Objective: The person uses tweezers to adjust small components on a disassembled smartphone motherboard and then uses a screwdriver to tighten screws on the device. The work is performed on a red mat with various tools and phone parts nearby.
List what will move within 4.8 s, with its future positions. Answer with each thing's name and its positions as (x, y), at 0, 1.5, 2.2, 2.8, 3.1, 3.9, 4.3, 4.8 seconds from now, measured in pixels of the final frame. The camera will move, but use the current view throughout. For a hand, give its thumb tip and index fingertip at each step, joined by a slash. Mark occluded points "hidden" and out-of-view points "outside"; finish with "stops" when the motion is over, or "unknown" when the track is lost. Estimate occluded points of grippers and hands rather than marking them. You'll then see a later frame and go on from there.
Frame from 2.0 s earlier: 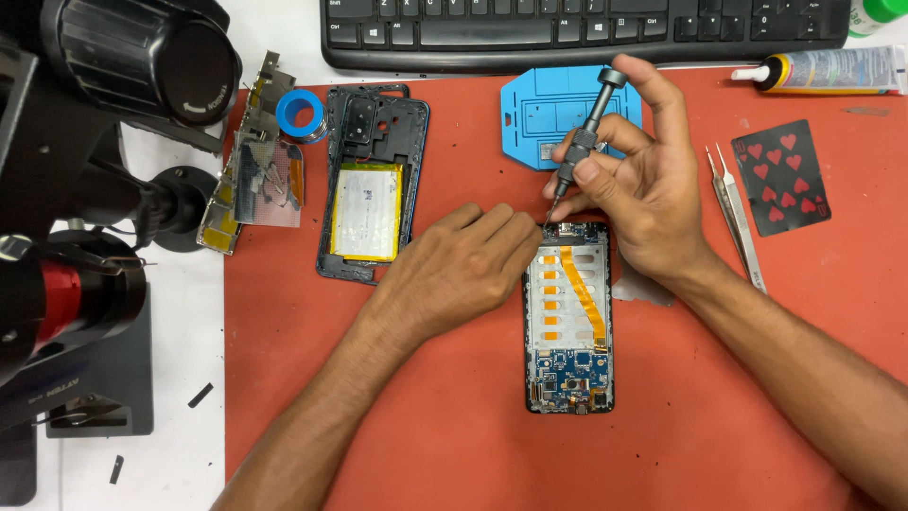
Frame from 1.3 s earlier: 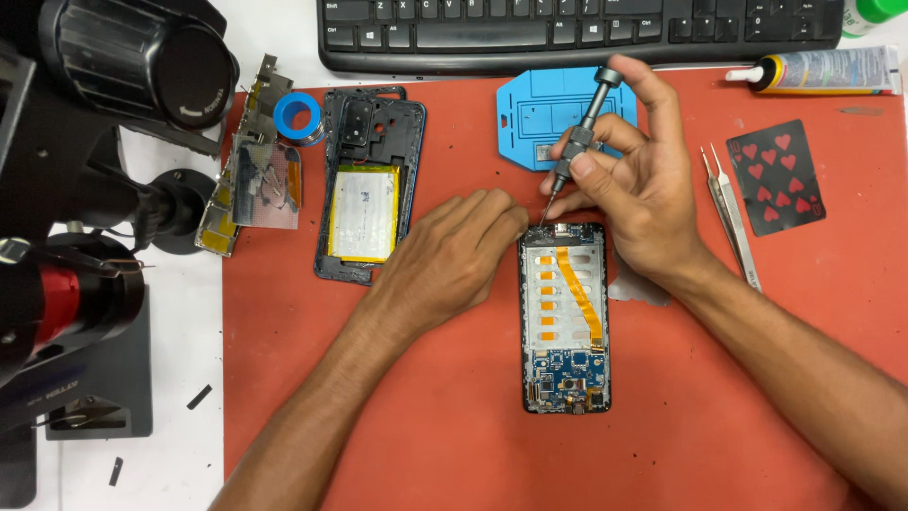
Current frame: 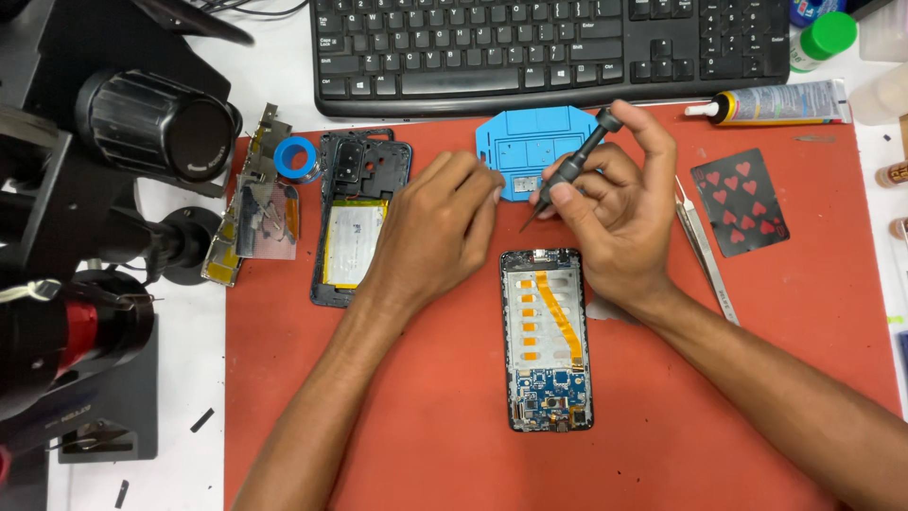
gray precision screwdriver: (572, 166) (555, 168) (547, 172) (538, 180) (529, 189) (540, 176) stops
left hand: (491, 187)/(494, 194) (492, 258)/(490, 260) (493, 246)/(495, 262) (492, 240)/(505, 238) (481, 231)/(497, 229) (496, 257)/(490, 275) (498, 256)/(495, 279) (502, 250)/(499, 268)
right hand: (557, 184)/(618, 111) (548, 183)/(592, 112) (538, 184)/(576, 116) (526, 196)/(563, 127) (519, 208)/(550, 135) (530, 189)/(571, 126) (528, 191)/(568, 126) (526, 197)/(562, 131)

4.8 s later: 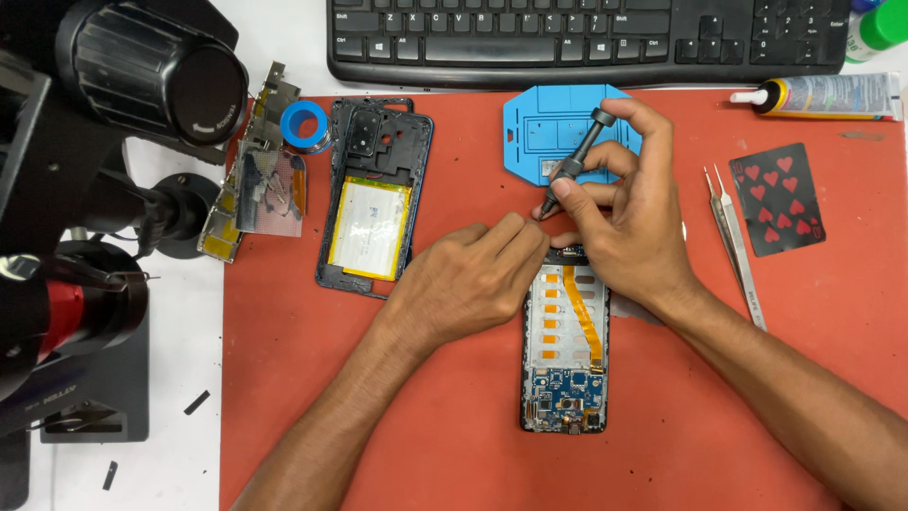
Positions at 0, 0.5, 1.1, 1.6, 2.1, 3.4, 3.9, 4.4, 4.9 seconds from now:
gray precision screwdriver: (572, 166) (565, 171) (564, 170) (562, 170) (558, 174) (552, 202) (548, 219) (578, 196) (552, 227)
opened smartphone with blue motherboard: (566, 338) (561, 339) (559, 342) (560, 343) (553, 344) (539, 354) stops
left hand: (531, 240)/(525, 258) (521, 229)/(523, 248) (501, 245)/(513, 254) (530, 243)/(524, 256) (534, 243)/(534, 250) (475, 229)/(471, 231) (529, 304)/(505, 240) stops
right hand: (559, 183)/(606, 113) (552, 190)/(594, 115) (550, 188)/(594, 113) (550, 191)/(593, 115) (550, 193)/(585, 116) (549, 223)/(579, 163) (553, 229)/(575, 188) (568, 212)/(614, 174) (556, 237)/(588, 207)

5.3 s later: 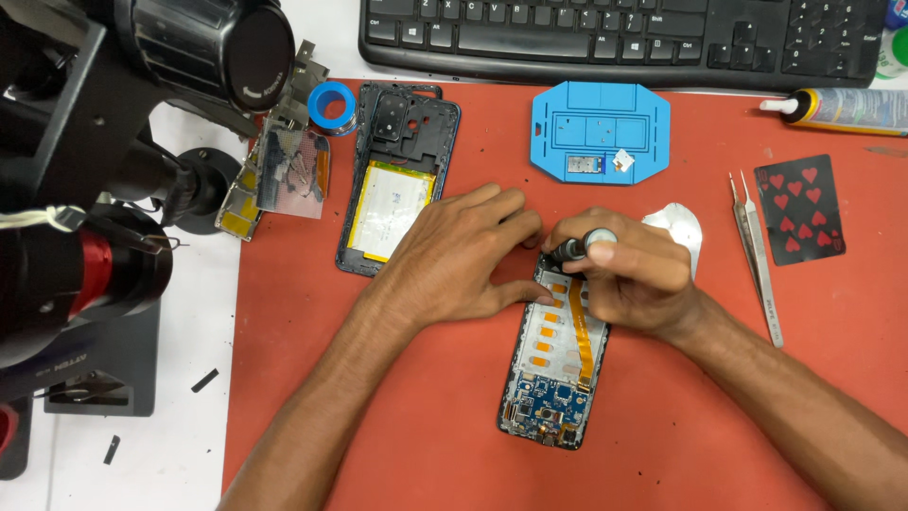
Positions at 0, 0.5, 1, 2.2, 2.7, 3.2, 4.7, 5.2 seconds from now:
gray precision screwdriver: (573, 250) (578, 255) (595, 194) (584, 184) (588, 180) (615, 161) (676, 163) (678, 143)
opened smartphone with blue motherboard: (555, 351) (554, 351) (556, 352) (559, 353) (557, 367) (560, 365) (560, 367) (566, 369)
left hand: (547, 300)/(526, 244) (548, 299)/(527, 243) (527, 243)/(540, 250) (547, 239)/(551, 246) (548, 228)/(561, 233) (489, 177)/(509, 184) (486, 408)/(599, 298) (490, 400)/(625, 368)
right hand: (579, 253)/(586, 247) (575, 265)/(575, 247) (593, 207)/(636, 172) (581, 194)/(618, 141) (586, 190)/(624, 131) (606, 171)/(669, 110) (662, 158)/(748, 99) (671, 135)/(749, 89)

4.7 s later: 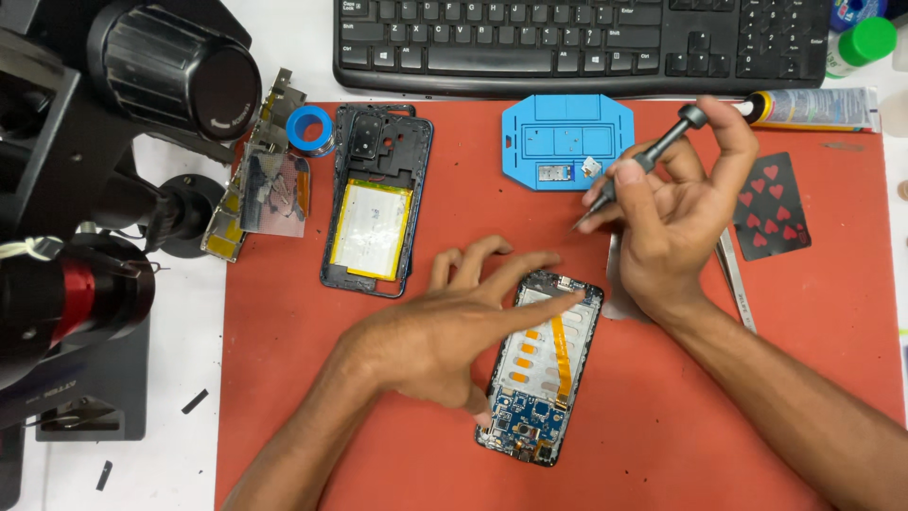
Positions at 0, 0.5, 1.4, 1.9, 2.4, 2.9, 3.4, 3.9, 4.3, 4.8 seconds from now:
gray precision screwdriver: (638, 166) (642, 147) (651, 137) (676, 120) (597, 164) (559, 179) (531, 203) (538, 195) (535, 194) (544, 194)
opened smartphone with blue motherboard: (539, 368) (547, 369) (559, 353) (559, 315) stops
left hand: (473, 412)/(577, 299) (478, 404)/(605, 366) (510, 454)/(596, 328) (542, 421)/(593, 270) (555, 329)/(515, 215) (526, 324)/(510, 221) (519, 325)/(512, 229) (495, 242)/(499, 199) (488, 238)/(500, 195) (496, 237)/(501, 207)
right hand: (626, 162)/(700, 103) (634, 139)/(704, 93) (639, 129)/(710, 77) (662, 118)/(739, 62) (582, 174)/(651, 117) (548, 195)/(597, 142) (524, 218)/(537, 183) (519, 213)/(553, 173) (527, 208)/(547, 172) (527, 216)/(562, 173)

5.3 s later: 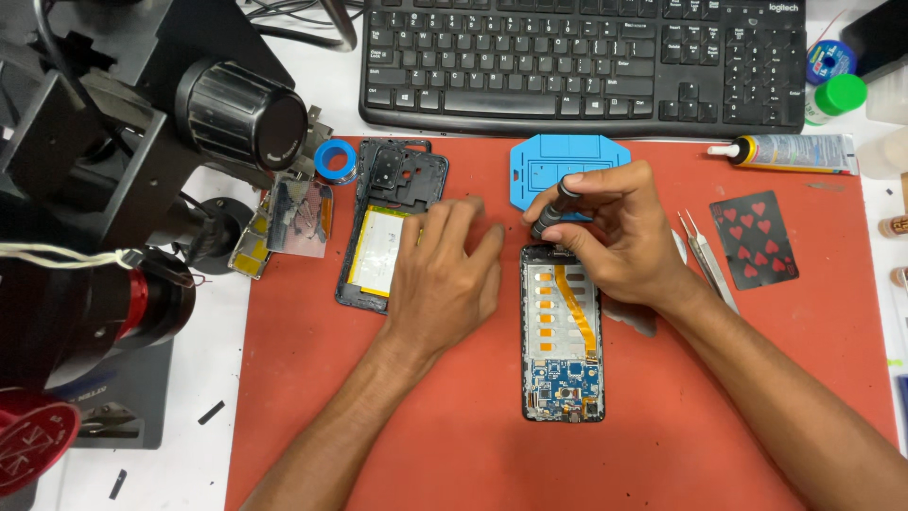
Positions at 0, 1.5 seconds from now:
left hand: (488, 244)/(496, 230) (457, 214)/(485, 213)
right hand: (545, 228)/(569, 184) (539, 239)/(555, 203)

